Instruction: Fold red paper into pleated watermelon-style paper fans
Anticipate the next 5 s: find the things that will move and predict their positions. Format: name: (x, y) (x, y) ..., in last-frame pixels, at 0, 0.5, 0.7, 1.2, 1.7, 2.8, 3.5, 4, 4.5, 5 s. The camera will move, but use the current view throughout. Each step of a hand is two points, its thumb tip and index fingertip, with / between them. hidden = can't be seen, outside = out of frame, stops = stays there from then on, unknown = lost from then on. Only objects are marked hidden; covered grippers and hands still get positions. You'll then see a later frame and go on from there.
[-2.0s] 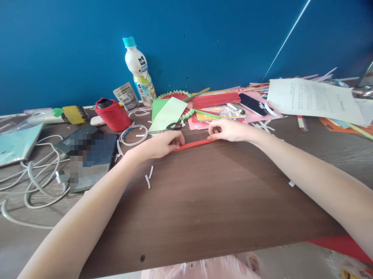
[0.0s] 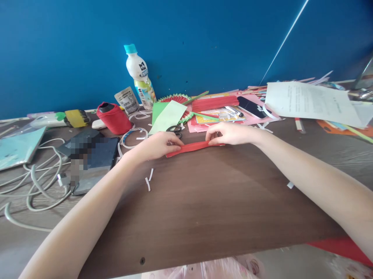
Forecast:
left hand: (180, 147)/(182, 148) (171, 147)/(178, 149) (170, 147)/(178, 149) (180, 146)/(180, 148) (176, 148)/(178, 152) (173, 150)/(179, 154) (171, 148)/(182, 149) (168, 149)/(182, 149) (167, 153)/(180, 152) (184, 165)/(190, 148)
right hand: (209, 143)/(209, 144) (209, 142)/(209, 144) (210, 142)/(209, 144) (201, 144)/(203, 144) (204, 146)/(205, 149) (215, 143)/(204, 148) (217, 143)/(211, 146) (220, 143)/(213, 149) (222, 144)/(213, 151) (213, 151)/(201, 145)

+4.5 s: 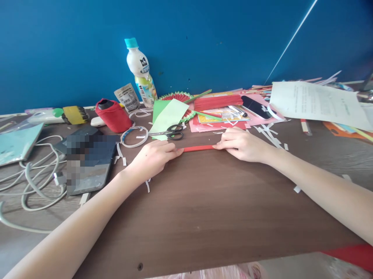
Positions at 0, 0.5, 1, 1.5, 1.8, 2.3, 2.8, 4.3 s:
red pleated paper strip: (198, 148) (196, 148) (196, 148) (194, 148) (195, 148) (193, 147) (187, 150) (189, 149)
roll of white double-sided tape: (135, 136) (135, 136) (135, 136) (135, 136) (135, 136) (135, 136) (134, 131) (168, 137)
left hand: (168, 152)/(181, 152) (186, 166)/(192, 148) (190, 167)/(193, 149) (188, 166)/(192, 148) (190, 166)/(192, 148) (188, 162)/(187, 145) (142, 135)/(141, 136) (179, 145)/(178, 149)
right hand: (225, 144)/(215, 151) (216, 152)/(203, 146) (208, 156)/(197, 149) (209, 155)/(196, 147) (209, 154)/(196, 147) (209, 153)/(196, 144) (212, 151)/(196, 145) (196, 146)/(183, 138)

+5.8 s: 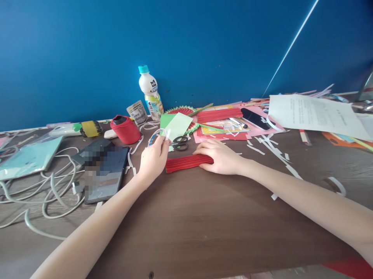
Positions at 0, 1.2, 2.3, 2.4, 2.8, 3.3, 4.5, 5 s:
red pleated paper strip: (189, 162) (188, 162) (222, 115) (230, 129) (225, 136) (208, 123) (206, 130) (206, 126)
roll of white double-sided tape: (158, 139) (185, 149) (186, 140) (189, 142) (195, 145) (205, 136) (197, 123) (199, 125)
left hand: (166, 143)/(169, 146) (190, 156)/(191, 151) (188, 142)/(188, 136) (191, 143)/(193, 138) (201, 133)/(203, 129) (215, 111)/(217, 117) (198, 112)/(201, 98) (203, 116)/(201, 113)
right hand: (201, 164)/(195, 157) (205, 136)/(208, 133) (237, 109)/(235, 101) (236, 110)/(228, 101) (222, 115)/(219, 99) (213, 106)/(215, 97) (211, 105)/(215, 99) (215, 104)/(216, 98)

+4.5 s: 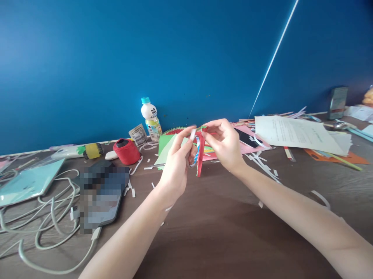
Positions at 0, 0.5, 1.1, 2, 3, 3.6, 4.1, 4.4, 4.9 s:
red pleated paper strip: (200, 153) (201, 150) (203, 142) (202, 150) (200, 151) (198, 152) (197, 145) stops
roll of white double-sided tape: (192, 151) (194, 152) (196, 154) (192, 158) (192, 163) (191, 165) stops
left hand: (193, 140)/(195, 128) (197, 142)/(195, 140) (203, 145)/(203, 143) (199, 147)/(196, 142) (198, 143)/(195, 150) (196, 142)/(194, 151) (196, 143)/(197, 149) stops
right hand: (203, 133)/(206, 129) (206, 132)/(207, 128) (207, 133)/(206, 131) (202, 138)/(206, 135) (200, 140)/(202, 138) stops

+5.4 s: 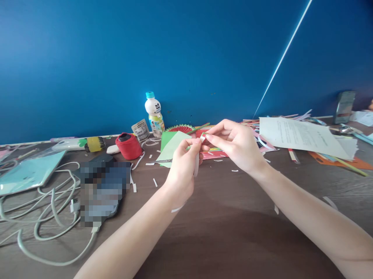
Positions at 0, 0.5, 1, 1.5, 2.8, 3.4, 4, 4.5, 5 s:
red pleated paper strip: (203, 143) (202, 143) (203, 144) (204, 154) (203, 146) stops
roll of white double-sided tape: (196, 164) (196, 164) hidden hidden (195, 171) stops
left hand: (202, 139)/(201, 145) (202, 138)/(201, 146) (202, 142)/(201, 150) (212, 140)/(211, 141) (209, 141)/(207, 150) (209, 141)/(205, 151) (208, 142)/(205, 150) (208, 141)/(205, 150) (205, 143)/(203, 150)
right hand: (206, 137)/(207, 137) (205, 137)/(206, 138) (201, 143)/(208, 139) (211, 133)/(214, 132) (209, 138)/(206, 135) (210, 137)/(206, 136) (209, 137)/(206, 136) (208, 137)/(207, 136) (206, 141)/(205, 138)

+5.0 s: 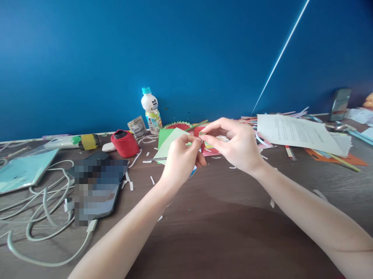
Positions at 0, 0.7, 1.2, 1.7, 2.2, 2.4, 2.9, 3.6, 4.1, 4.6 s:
red pleated paper strip: (201, 143) (205, 140) (205, 138) (204, 138) (204, 140) (204, 140) (204, 140) (201, 140) (206, 137) (206, 138)
roll of white double-sided tape: (192, 168) (195, 168) (196, 173) (195, 172) (194, 173) (194, 173) (194, 173) (194, 173) (204, 177) (203, 176)
left hand: (203, 139)/(201, 147) (207, 138)/(208, 139) (208, 144)/(210, 144) (211, 144)/(214, 156) (208, 144)/(213, 157) (209, 145)/(212, 156) (208, 146)/(211, 156) (207, 147)/(211, 153) (213, 147)/(218, 159) (212, 146)/(218, 159)
right hand: (204, 137)/(202, 135) (208, 128)/(207, 126) (210, 125)/(208, 122) (208, 127)/(206, 125) (207, 130)/(205, 127) (207, 130)/(204, 128) (206, 131)/(204, 129) (201, 138)/(201, 139) (207, 128)/(206, 129) (206, 129)/(204, 129)

